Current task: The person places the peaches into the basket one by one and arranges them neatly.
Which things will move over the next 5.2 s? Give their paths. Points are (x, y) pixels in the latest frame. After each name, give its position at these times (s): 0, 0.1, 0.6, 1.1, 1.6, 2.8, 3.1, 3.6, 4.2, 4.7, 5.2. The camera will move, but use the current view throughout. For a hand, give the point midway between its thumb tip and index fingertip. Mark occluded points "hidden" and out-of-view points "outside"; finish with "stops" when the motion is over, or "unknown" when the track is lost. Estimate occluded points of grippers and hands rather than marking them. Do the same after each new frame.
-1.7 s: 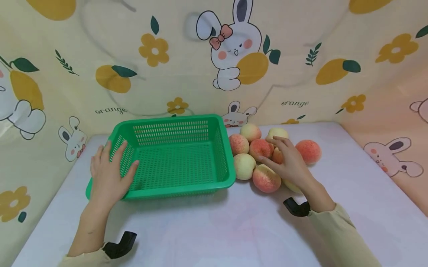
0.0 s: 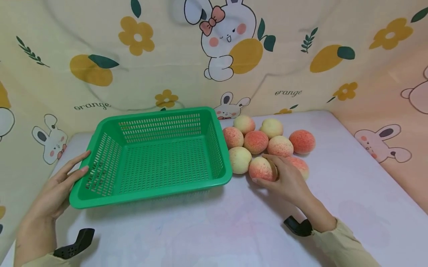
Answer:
pink and cream peach: (262, 170) (262, 170) (264, 167) (265, 155) (261, 146) (231, 129) (224, 123) (210, 115) (193, 115) (183, 125) (185, 132)
right hand: (262, 168) (262, 168) (265, 164) (270, 151) (266, 140) (239, 120) (233, 114) (220, 106) (201, 107) (189, 119) (191, 126)

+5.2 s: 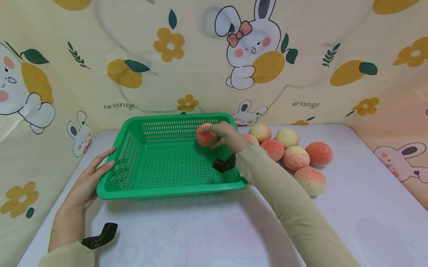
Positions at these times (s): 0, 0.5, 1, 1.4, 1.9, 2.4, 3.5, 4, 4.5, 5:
pink and cream peach: (207, 135) (198, 143) stops
pale yellow peach: (260, 168) (260, 168) (260, 168) (260, 168) (260, 168) (260, 168) (260, 168) (266, 170) (266, 170) (270, 152)
right hand: (209, 130) (212, 134) (213, 128) (222, 128) (239, 133) (247, 139) (263, 159) (262, 166) (266, 165) (271, 146)

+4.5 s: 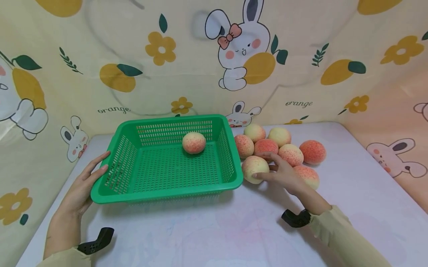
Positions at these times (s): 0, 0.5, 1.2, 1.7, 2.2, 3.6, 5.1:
pale yellow peach: (255, 169) (258, 152) (242, 137) (227, 129) (213, 130) (202, 144) (201, 161)
right hand: (260, 165) (264, 146) (247, 130) (233, 122) (218, 123) (205, 139) (207, 143)

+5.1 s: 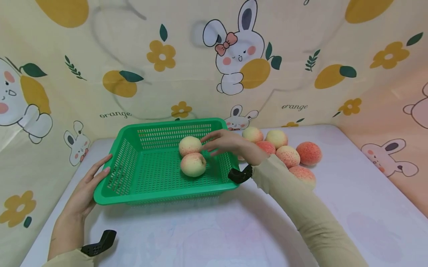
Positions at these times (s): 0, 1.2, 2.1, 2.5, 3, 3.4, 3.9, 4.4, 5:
red speckled peach: (242, 149) (242, 149) (242, 148) (242, 150) (241, 153) (242, 151) (245, 143) (244, 133) (232, 124)
right hand: (206, 145) (242, 132) (243, 138) (244, 143) (242, 146) (243, 145) (248, 136) (248, 126) (237, 116)

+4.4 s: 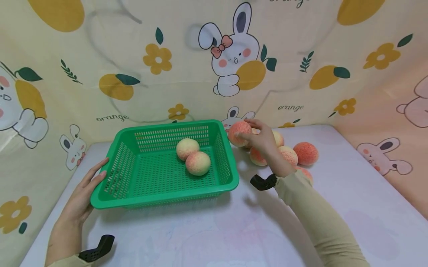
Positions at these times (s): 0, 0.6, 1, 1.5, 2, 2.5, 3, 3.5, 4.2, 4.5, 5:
red speckled peach: (240, 133) (228, 126) (215, 126) (201, 130) (186, 137) (173, 142) (163, 146) (157, 152) (159, 157) stops
right hand: (245, 127) (233, 117) (220, 117) (205, 122) (189, 129) (175, 134) (165, 139) (157, 146) (162, 149) (163, 139) (175, 126)

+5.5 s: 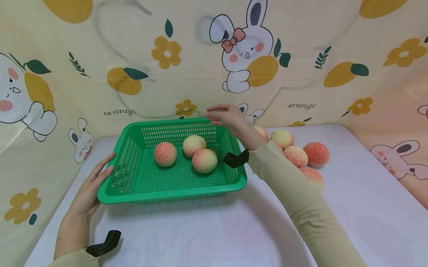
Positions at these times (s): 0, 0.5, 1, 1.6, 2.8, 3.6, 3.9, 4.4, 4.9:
yellow and pink peach: (259, 134) (259, 134) (259, 134) (259, 134) (245, 134) (246, 126) (247, 120) (236, 114) (220, 116)
right hand: (210, 113) (231, 113) (243, 118) (253, 120) (244, 128) (249, 120) (250, 114) (238, 107) (223, 109)

